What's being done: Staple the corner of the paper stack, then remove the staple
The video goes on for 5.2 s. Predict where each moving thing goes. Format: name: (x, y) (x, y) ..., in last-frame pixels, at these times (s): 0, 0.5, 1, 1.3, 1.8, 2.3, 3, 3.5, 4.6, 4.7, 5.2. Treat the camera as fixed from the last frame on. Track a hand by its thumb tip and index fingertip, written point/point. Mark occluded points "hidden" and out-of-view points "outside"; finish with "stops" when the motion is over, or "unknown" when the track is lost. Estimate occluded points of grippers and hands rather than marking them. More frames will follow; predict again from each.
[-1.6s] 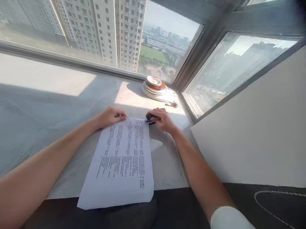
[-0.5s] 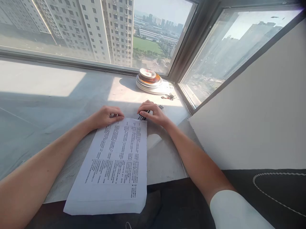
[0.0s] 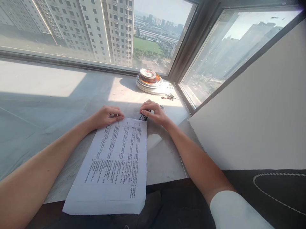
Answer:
right hand: (141, 111)/(142, 116) (142, 114)/(143, 119) (141, 114)/(143, 119) (140, 115)/(143, 120) (140, 111)/(141, 120) (139, 113)/(139, 120) (139, 114)/(139, 121) (139, 115)/(140, 122) (140, 115)/(136, 121) (140, 116)/(136, 121) (142, 110)/(137, 114)

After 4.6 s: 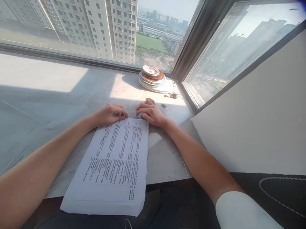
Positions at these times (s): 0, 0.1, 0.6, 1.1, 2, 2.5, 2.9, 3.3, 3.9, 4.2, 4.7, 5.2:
stack of printed paper: (113, 165) (114, 165) (121, 162) (119, 164) (114, 163) (108, 165) (107, 164) (106, 167) (106, 167) (106, 169) (106, 167) (109, 166)
black stapler: (145, 114) (145, 115) (146, 113) (146, 112) (148, 111) (146, 113) (146, 114) (147, 114) (147, 115) (147, 115) (146, 112) (141, 107)
left hand: (126, 118)/(127, 119) (126, 118)/(127, 119) (126, 117)/(127, 118) (126, 117)/(128, 119) (127, 117)/(129, 119) (127, 116)/(127, 118) (127, 115)/(129, 117) (127, 117)/(131, 122) (126, 119)/(133, 123) (127, 120)/(133, 125) (129, 118)/(132, 123) (132, 115)/(135, 111)
right hand: (143, 112)/(138, 118) (142, 113)/(138, 119) (144, 108)/(139, 111) (146, 102)/(144, 108) (149, 101)/(148, 109) (145, 104)/(146, 112) (143, 106)/(147, 114) (143, 106)/(148, 113) (142, 106)/(147, 114) (143, 107)/(144, 114) (145, 113)/(143, 109) (138, 106)/(137, 102)

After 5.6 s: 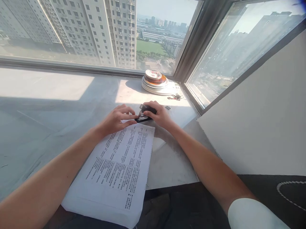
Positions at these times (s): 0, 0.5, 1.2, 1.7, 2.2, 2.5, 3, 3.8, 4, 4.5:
black stapler: (146, 113) (147, 111) (150, 109) (150, 117) (152, 120) stops
left hand: (136, 122)/(139, 120) (136, 121)/(140, 122) (136, 122)/(138, 117) (136, 125)/(138, 127) (137, 126)/(142, 128) stops
right hand: (143, 112)/(142, 108) (142, 111)/(142, 107) (150, 107)/(146, 105) (150, 117)/(144, 115) (148, 117)/(149, 120) (146, 115)/(154, 122) (147, 118)/(152, 125) (148, 120)/(151, 126) (148, 119)/(151, 126) (146, 120)/(147, 126)

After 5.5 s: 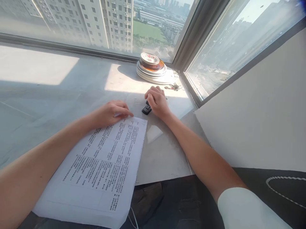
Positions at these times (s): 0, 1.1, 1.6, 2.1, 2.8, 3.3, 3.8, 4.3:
black stapler: (148, 107) (141, 112) stops
right hand: (149, 94)/(148, 101) (136, 107)/(140, 112) (135, 110)/(139, 115) (135, 111)/(137, 115) (135, 112)/(137, 116) stops

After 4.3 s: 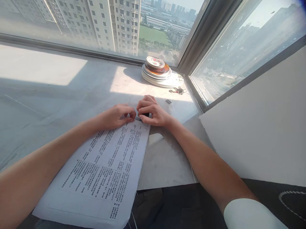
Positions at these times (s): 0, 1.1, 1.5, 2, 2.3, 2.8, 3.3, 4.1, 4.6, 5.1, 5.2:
stack of printed paper: (101, 174) (101, 176) (101, 174) (104, 170) (106, 170) (119, 157) (118, 158) (111, 149) (111, 151) stops
black stapler: (145, 116) (142, 118) (144, 113) (150, 107) (152, 105) (155, 101) (155, 99) (155, 100) (154, 100) (153, 99) (154, 97)
left hand: (133, 119)/(133, 121) (133, 119)/(130, 117) (133, 118)/(135, 119) (130, 120)/(142, 123) (130, 123)/(140, 125) (132, 119)/(134, 111) (131, 118)/(136, 113) (127, 110)/(131, 110) (128, 111)/(132, 112) (130, 118)/(135, 114) (131, 117)/(135, 113)
right hand: (140, 116)/(141, 120) (139, 114)/(133, 116) (144, 103)/(141, 107) (147, 99)/(149, 104) (149, 97)/(152, 102) (151, 98)/(156, 99) (150, 98)/(154, 92) (170, 100)/(169, 99) (169, 101)/(167, 98) (153, 103)/(154, 100) (154, 100)/(157, 99)

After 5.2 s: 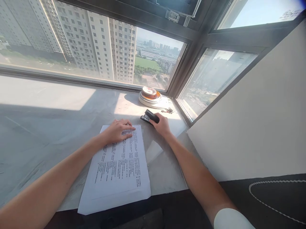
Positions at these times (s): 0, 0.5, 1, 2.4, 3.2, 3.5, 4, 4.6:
stack of printed paper: (117, 165) (137, 159) stops
black stapler: (150, 117) (126, 140) (153, 147) (153, 147) (140, 139) (132, 137) (135, 139) (131, 138)
left hand: (132, 134)/(135, 131) (101, 114)/(105, 112) (106, 115)/(111, 113) (69, 113)/(78, 110) (123, 126)/(127, 127) (120, 125)/(125, 128) (112, 121)/(117, 117) (112, 114)/(115, 112)
right hand: (151, 119)/(153, 118) (126, 145)/(130, 143) (153, 146)/(156, 137) (123, 123)/(125, 114) (138, 141)/(143, 138) (132, 140)/(135, 137) (139, 125)/(141, 133) (134, 143)/(130, 136)

